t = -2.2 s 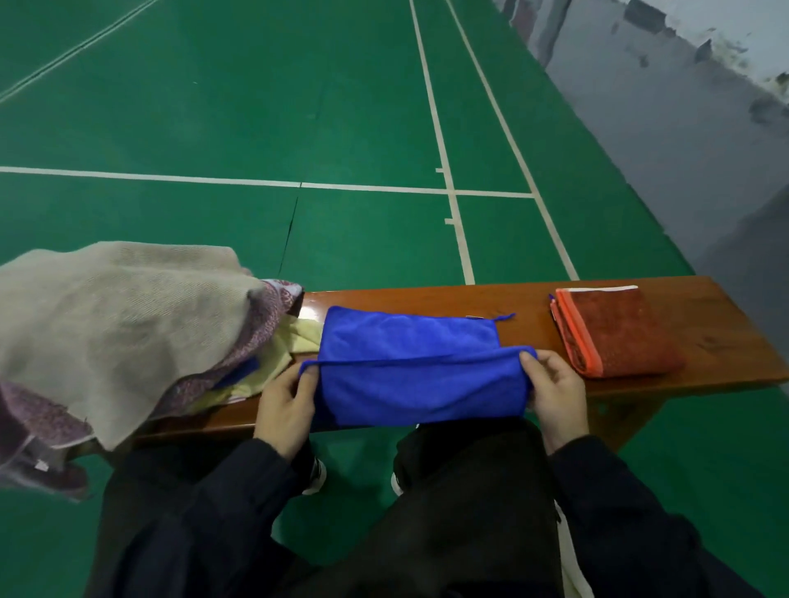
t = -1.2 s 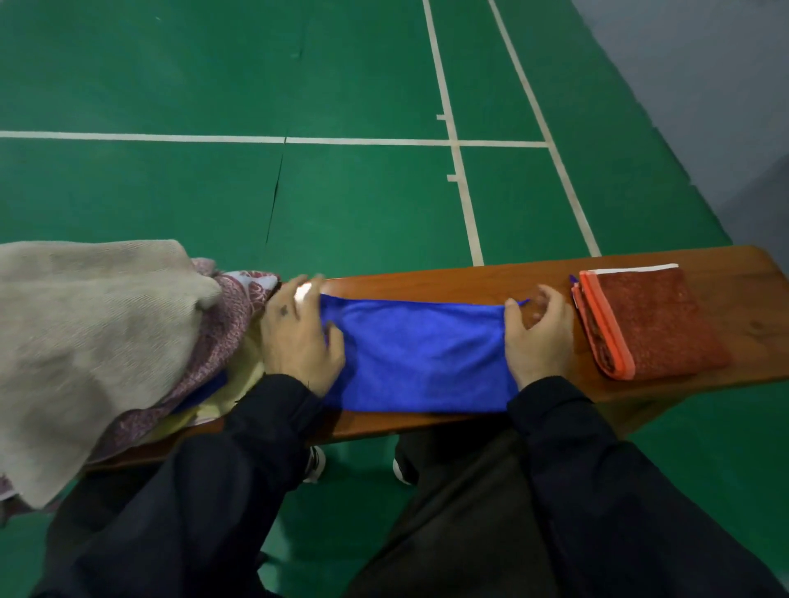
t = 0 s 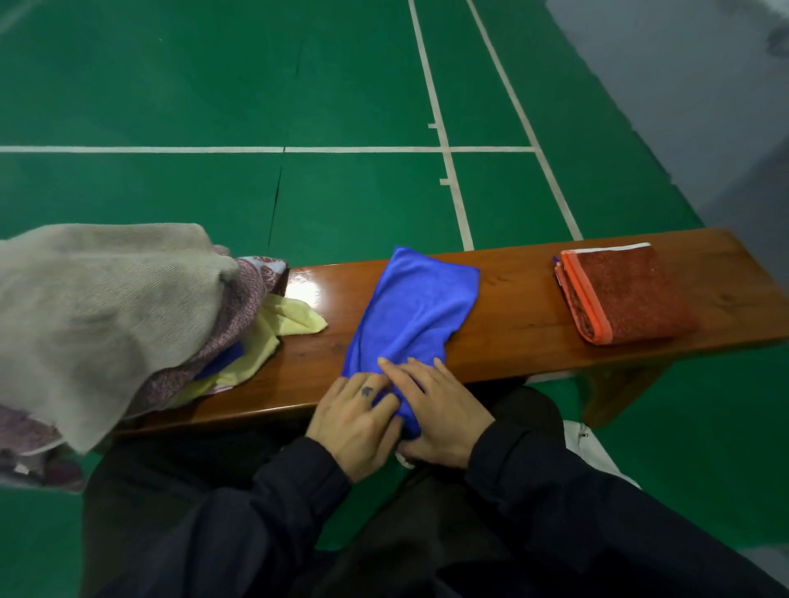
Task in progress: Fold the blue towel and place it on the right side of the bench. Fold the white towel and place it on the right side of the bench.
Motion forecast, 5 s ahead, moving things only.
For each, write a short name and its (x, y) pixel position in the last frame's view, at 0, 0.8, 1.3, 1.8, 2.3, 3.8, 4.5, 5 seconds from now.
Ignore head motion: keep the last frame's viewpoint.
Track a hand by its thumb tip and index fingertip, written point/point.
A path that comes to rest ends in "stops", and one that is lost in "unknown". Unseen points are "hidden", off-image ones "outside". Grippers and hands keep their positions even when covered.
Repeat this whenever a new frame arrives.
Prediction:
blue towel: (409, 330) (419, 336) (431, 311) (424, 306) (438, 299) (632, 290) stops
off-white towel: (105, 308) (105, 308) (105, 308) (105, 308) (105, 308) (105, 308) (105, 308) (102, 279)
left hand: (395, 413)/(385, 406) (366, 409)/(382, 388) (391, 277)/(387, 293) (397, 274)/(377, 276) (404, 290)/(386, 288) (494, 291)/(502, 301) (161, 362)/(138, 333) (165, 383)/(127, 345)
right hand: (398, 442)/(384, 362) (457, 371)/(453, 373) (472, 281)/(472, 298) (458, 271)/(472, 279) (473, 288)/(485, 293) (525, 294)/(518, 299) (189, 346)/(176, 311) (190, 369)/(168, 313)

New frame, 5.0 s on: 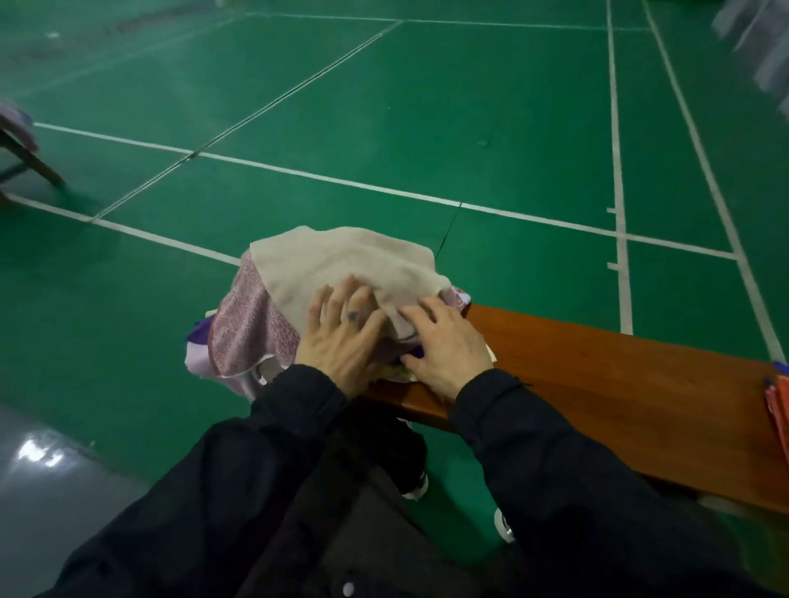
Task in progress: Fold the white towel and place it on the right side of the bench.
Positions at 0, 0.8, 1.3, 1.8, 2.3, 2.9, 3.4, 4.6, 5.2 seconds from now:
off-white towel: (345, 271) (536, 262) (599, 344) (570, 388) (566, 379) (566, 368) (557, 371) (576, 378) (595, 379)
left hand: (385, 358)/(369, 322) (533, 212)/(536, 207) (530, 347)/(541, 338) (509, 372)/(510, 369) (505, 330)/(500, 334) (546, 406)/(528, 381) (517, 429)/(525, 417) (553, 353)/(532, 364) (572, 399)/(549, 362)
right hand: (403, 355)/(402, 309) (608, 280)/(589, 260) (732, 408)/(707, 370) (675, 417)/(668, 417) (647, 358)/(649, 380) (604, 374)/(601, 353) (545, 460)/(540, 402) (607, 368)/(615, 379) (609, 368)/(625, 366)

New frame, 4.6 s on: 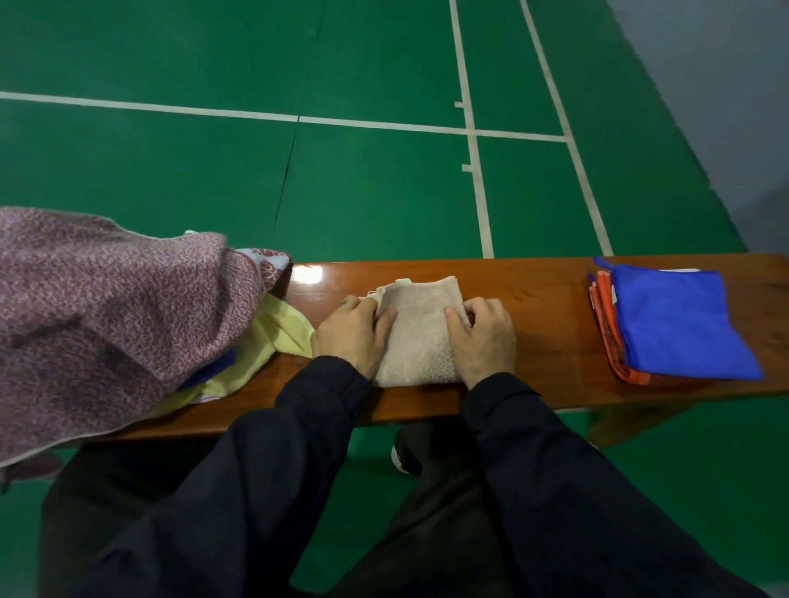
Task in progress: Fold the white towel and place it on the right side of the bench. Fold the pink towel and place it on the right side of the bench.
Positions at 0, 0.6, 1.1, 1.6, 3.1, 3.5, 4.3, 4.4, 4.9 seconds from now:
off-white towel: (417, 333) (432, 338) (676, 338) (701, 302) hidden (743, 357) stops
pink speckled towel: (111, 321) (111, 321) (111, 321) hidden (52, 297) (42, 325) (172, 303) (224, 308) (382, 285)
left hand: (391, 307)/(371, 325) (415, 358)/(389, 318) (591, 324)/(568, 295) (672, 345)/(645, 304) (170, 371)/(139, 342) (122, 336)/(141, 320) (268, 274)/(301, 239) (296, 205)/(337, 173) (301, 225)/(306, 195)
right hand: (450, 307)/(459, 317) (446, 315)/(463, 306) (689, 316)/(713, 293) (681, 326)/(675, 306) (211, 345)/(207, 348) (178, 352)/(184, 260) (367, 128)/(359, 122) (369, 131)/(371, 105) (427, 342)/(388, 355)

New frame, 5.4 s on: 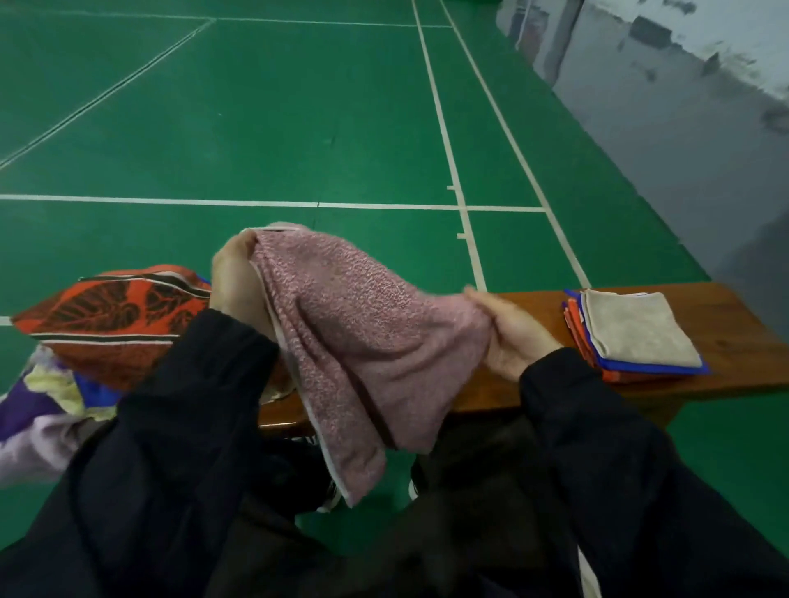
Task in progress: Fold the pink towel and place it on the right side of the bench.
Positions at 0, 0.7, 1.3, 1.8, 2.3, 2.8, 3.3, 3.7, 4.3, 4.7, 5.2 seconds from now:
pink speckled towel: (370, 339) (412, 330) (408, 322) (434, 295) (454, 272) (448, 351) (443, 348) (445, 351) (435, 354) (434, 365) (437, 358)
left hand: (277, 242)/(305, 238) (288, 252)/(282, 297) (285, 236)/(297, 253) (292, 217)/(293, 233) (339, 259)/(322, 193) (416, 418)/(401, 375) (412, 384)/(400, 347) (369, 400)/(379, 386) (342, 398)/(350, 395) (358, 432)/(359, 426) (365, 373)/(349, 357)
right hand: (466, 291)/(438, 306) (545, 221)/(541, 236) (534, 241)/(534, 243) (564, 219)/(564, 223) (594, 208)/(599, 195) (464, 375)/(473, 348) (463, 348)/(471, 320) (508, 393)/(495, 367) (519, 403)/(517, 405) (507, 443)/(510, 443) (509, 363)/(524, 369)

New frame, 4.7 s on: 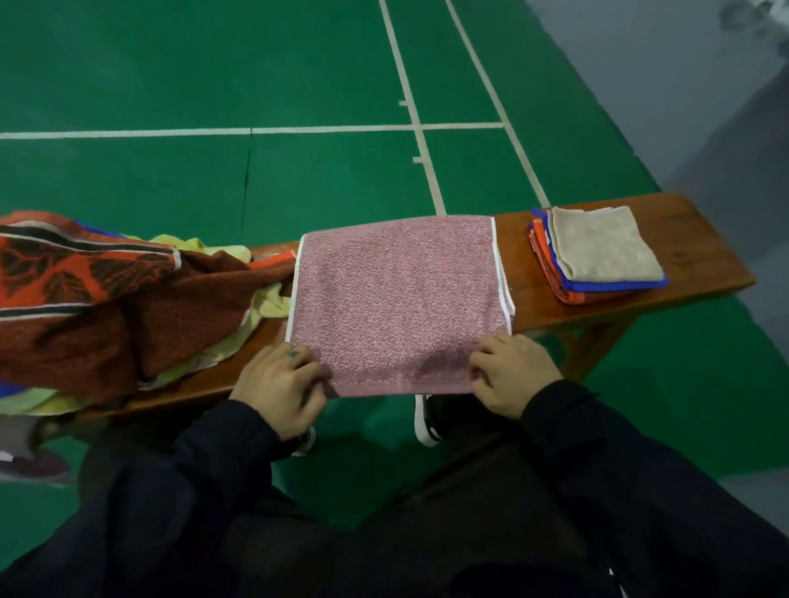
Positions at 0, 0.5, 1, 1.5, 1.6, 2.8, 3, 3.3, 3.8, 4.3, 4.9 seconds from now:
pink speckled towel: (397, 306) (400, 298) (407, 300) (406, 296) (408, 298) (397, 254) (393, 320) (394, 321) (389, 305) (383, 307) (413, 290)
left hand: (318, 386)/(320, 379) (321, 322)/(302, 306) (316, 309)/(302, 316) (316, 293)/(314, 298) (313, 284)/(308, 281) (295, 326)/(298, 301) (307, 363)/(308, 346) (311, 309)/(308, 292) (294, 294)/(296, 273) (309, 326)/(302, 294) (365, 372)/(384, 348)
right hand: (477, 378)/(480, 377) (476, 296)/(492, 300) (494, 288)/(511, 285) (499, 264)/(505, 291) (506, 258)/(502, 275) (511, 281)/(515, 249) (490, 330)/(499, 306) (484, 295)/(497, 269) (481, 249)/(471, 244) (429, 295)/(427, 278) (410, 364)/(377, 310)

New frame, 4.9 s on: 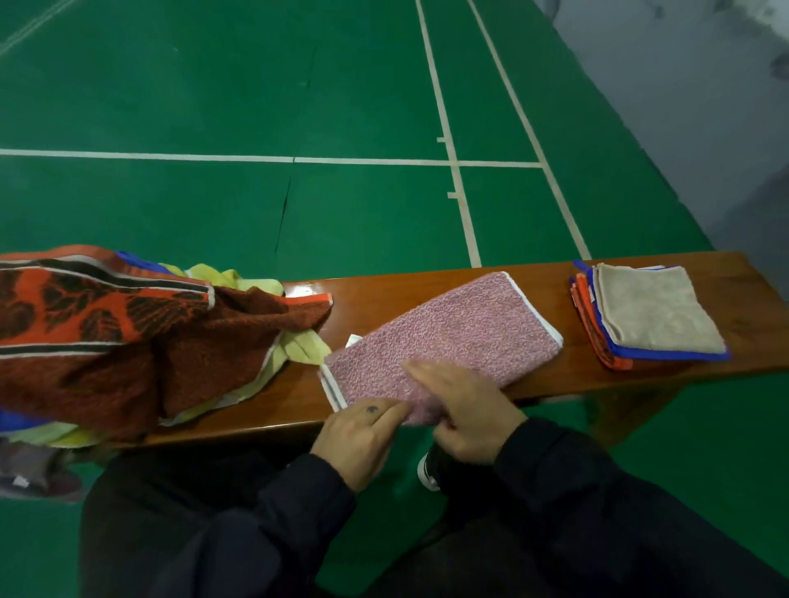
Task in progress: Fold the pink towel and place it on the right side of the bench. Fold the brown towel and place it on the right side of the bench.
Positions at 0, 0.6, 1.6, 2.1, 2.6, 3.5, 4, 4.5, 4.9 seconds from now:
pink speckled towel: (444, 343) (455, 348) (483, 355) (474, 344) (487, 348) (670, 285) (705, 289) (686, 318) hidden
left hand: (387, 426)/(409, 404) (354, 442)/(377, 409) (442, 330)/(441, 322) (441, 313)/(401, 299) (436, 340)/(419, 325) (634, 330)/(611, 283) (612, 315)/(590, 284) (442, 316)/(451, 328) (140, 349)/(94, 294)
right hand: (435, 422)/(404, 361) (442, 428)/(422, 387) (517, 339)/(509, 348) (505, 323)/(527, 325) (514, 330)/(525, 328) (673, 307)/(667, 288) (655, 316)/(650, 316) (476, 312)/(470, 316) (226, 353)/(221, 355)

